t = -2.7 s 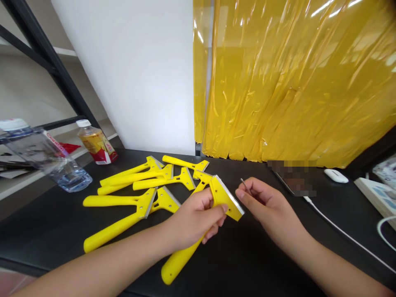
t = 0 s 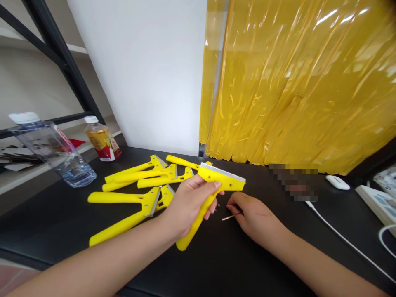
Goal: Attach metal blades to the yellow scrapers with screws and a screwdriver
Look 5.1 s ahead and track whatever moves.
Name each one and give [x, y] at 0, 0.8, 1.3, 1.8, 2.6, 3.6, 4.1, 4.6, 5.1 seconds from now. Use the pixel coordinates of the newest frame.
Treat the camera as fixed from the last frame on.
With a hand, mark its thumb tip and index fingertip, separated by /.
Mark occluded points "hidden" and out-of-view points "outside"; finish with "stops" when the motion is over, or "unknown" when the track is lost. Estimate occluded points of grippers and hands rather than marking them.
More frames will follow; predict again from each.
yellow scraper with metal blade: [206, 200] [213, 208] [214, 209] [202, 197] [202, 198] [208, 209] stops
small screwdriver with red and dark handle: [238, 214] [272, 195] [276, 200] [254, 210] [232, 221] [268, 233] [268, 227] [266, 214] [263, 208]
small silver screw: hidden hidden hidden [217, 210] [219, 212] [241, 204] [239, 200] hidden hidden
left hand: [223, 181]/[219, 191] [229, 190]/[228, 197] [236, 198]/[230, 212] [220, 176]/[217, 191] [221, 179]/[216, 192] [233, 192]/[220, 211] [236, 198]/[223, 216] stops
right hand: [229, 207]/[230, 212] [257, 183]/[249, 199] [253, 193]/[252, 207] [239, 197]/[227, 195] [225, 215]/[218, 212] [244, 210]/[239, 209] [243, 206]/[241, 208] [241, 204]/[246, 206] [242, 203]/[243, 203]

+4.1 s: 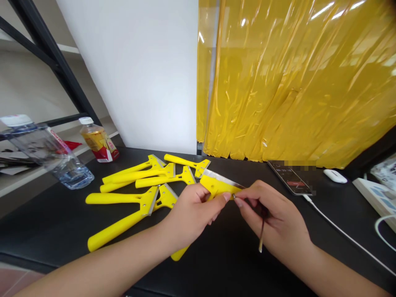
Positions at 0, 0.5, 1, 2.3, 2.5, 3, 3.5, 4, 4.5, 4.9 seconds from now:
yellow scraper with metal blade: [207, 206] [208, 205] [207, 205] [199, 199] [199, 199] [201, 201] [205, 210] [204, 212] [211, 205] [218, 204]
small screwdriver with red and dark handle: [264, 221] [262, 209] [259, 203] [255, 174] [259, 179] [280, 196] [255, 196] [250, 193] [259, 200] [252, 204]
small silver screw: [234, 196] hidden hidden [219, 177] [220, 177] [224, 182] [229, 192] [234, 202] [238, 211] [238, 211]
left hand: [232, 194]/[220, 212] [232, 196]/[222, 213] [230, 194]/[219, 212] [216, 177]/[212, 190] [215, 176]/[212, 190] [222, 181]/[216, 195] [232, 192]/[221, 212] [230, 191]/[222, 203] [219, 206]/[228, 193] [223, 208]/[232, 185]
right hand: [239, 202]/[237, 204] [238, 200]/[242, 201] [239, 199]/[239, 199] [257, 182]/[256, 172] [265, 192]/[265, 177] [289, 195]/[286, 195] [239, 205]/[231, 199] [245, 194]/[244, 194] [245, 187]/[241, 207] [231, 210]/[228, 211]

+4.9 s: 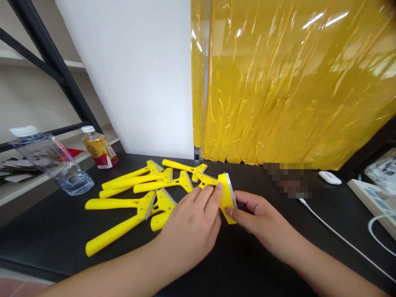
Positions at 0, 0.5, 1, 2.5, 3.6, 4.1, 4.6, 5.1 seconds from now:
yellow scraper with metal blade: [212, 206] [207, 220] [205, 219] [215, 195] [203, 216] [201, 218] [201, 219] [198, 219]
small screwdriver with red and dark handle: [243, 206] [242, 207] [246, 198] hidden [250, 201] [247, 200] [248, 200] [250, 192]
left hand: [216, 211]/[225, 188] [220, 190]/[218, 197] [215, 186]/[216, 195] [218, 207]/[228, 182] [223, 195]/[216, 212] [224, 195]/[221, 202] [223, 196]/[222, 207] [220, 192]/[213, 212]
right hand: [223, 211]/[221, 213] [226, 211]/[230, 223] [231, 196]/[232, 208] [233, 195]/[240, 212] [234, 199]/[242, 217] [233, 198]/[239, 214] [234, 198]/[239, 215] [239, 187]/[239, 200]

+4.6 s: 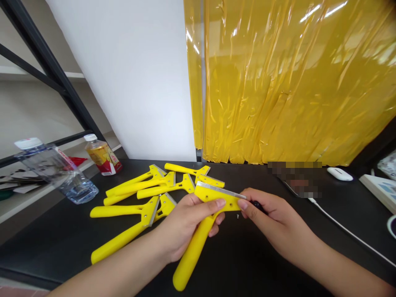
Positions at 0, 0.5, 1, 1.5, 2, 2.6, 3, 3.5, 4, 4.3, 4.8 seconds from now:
yellow scraper with metal blade: [205, 225] [202, 225] [198, 220] [200, 218] [203, 213] [201, 213] [199, 212] [205, 232] stops
small screwdriver with red and dark handle: [254, 203] [256, 194] [260, 184] [263, 177] [253, 191] [251, 192] [253, 193] [263, 193] [263, 192] [262, 192] [262, 197]
small silver screw: [238, 216] [238, 216] [238, 216] [238, 216] [238, 216] [237, 217] [239, 218] [227, 205] stops
left hand: [228, 200]/[227, 211] [224, 196]/[218, 217] [217, 190]/[213, 211] [221, 192]/[214, 212] [224, 192]/[216, 213] [221, 192]/[214, 208] [216, 188]/[209, 204] [224, 204]/[219, 213] [225, 207]/[219, 212] [225, 207]/[221, 213] [226, 205]/[222, 218]
right hand: [239, 201]/[245, 219] [244, 190]/[244, 203] [257, 173]/[270, 190] [247, 176]/[257, 186] [251, 172]/[255, 186] [246, 175]/[253, 189] [247, 175]/[254, 190] [268, 178]/[265, 187] [268, 180]/[266, 188] [267, 180]/[264, 188] [263, 189]/[263, 194]

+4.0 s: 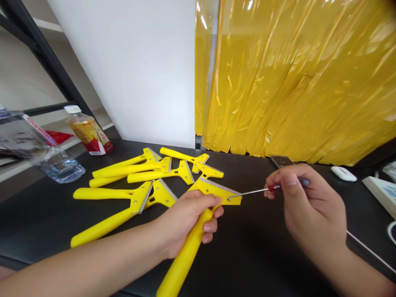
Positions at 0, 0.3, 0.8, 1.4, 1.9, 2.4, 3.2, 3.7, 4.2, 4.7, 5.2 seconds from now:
yellow scraper with metal blade: [199, 229] [200, 229] [201, 226] [199, 224] [195, 217] [195, 217] [193, 214] stops
small screwdriver with red and dark handle: [271, 188] [270, 188] [269, 194] [270, 209] [264, 202] [258, 203] [256, 199] [257, 200] [255, 199] stops
small silver screw: [230, 199] [230, 198] [229, 200] [229, 198] [224, 191] [223, 190] [219, 187] stops
left hand: [224, 200]/[216, 206] [224, 200]/[219, 207] [226, 199]/[220, 213] [225, 195]/[218, 215] [219, 190]/[212, 208] [219, 190]/[211, 207] [215, 187]/[208, 204] stops
right hand: [280, 175]/[275, 184] [278, 175]/[273, 184] [273, 185]/[271, 191] [262, 210]/[264, 213] [263, 208]/[267, 210] [262, 215]/[260, 217] [260, 209]/[261, 208] [261, 209]/[262, 205] [258, 209]/[261, 204] [257, 210]/[260, 204] [254, 208]/[257, 203]

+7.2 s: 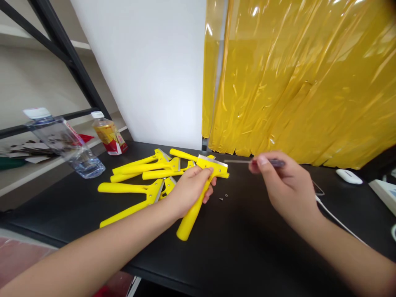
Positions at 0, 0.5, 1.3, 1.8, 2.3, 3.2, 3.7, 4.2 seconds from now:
yellow scraper with metal blade: [200, 191] [200, 173] [220, 202] [214, 196] [206, 185] [202, 178] [203, 188] [208, 203]
small screwdriver with red and dark handle: [254, 163] [244, 191] hidden hidden [247, 173] [238, 183] [248, 178] [252, 174]
small silver screw: [221, 170] [216, 151] [244, 204] [238, 195] [229, 173] [221, 163] [225, 177] [235, 196]
small silver screw: [222, 198] [222, 198] [222, 198] [222, 198] [222, 198] [222, 198] [224, 191] [221, 180]
left hand: [213, 170]/[212, 182] [204, 152]/[204, 157] [233, 188]/[229, 183] [229, 184]/[225, 179] [216, 165]/[215, 168] [207, 159]/[203, 165] [217, 170]/[213, 174] [226, 184]/[219, 188]
right hand: [258, 161]/[253, 163] [229, 197]/[227, 199] [228, 179]/[228, 189] [235, 172]/[235, 188] [241, 164]/[244, 178] [233, 174]/[237, 185] [247, 167]/[248, 176] [253, 168]/[253, 174]

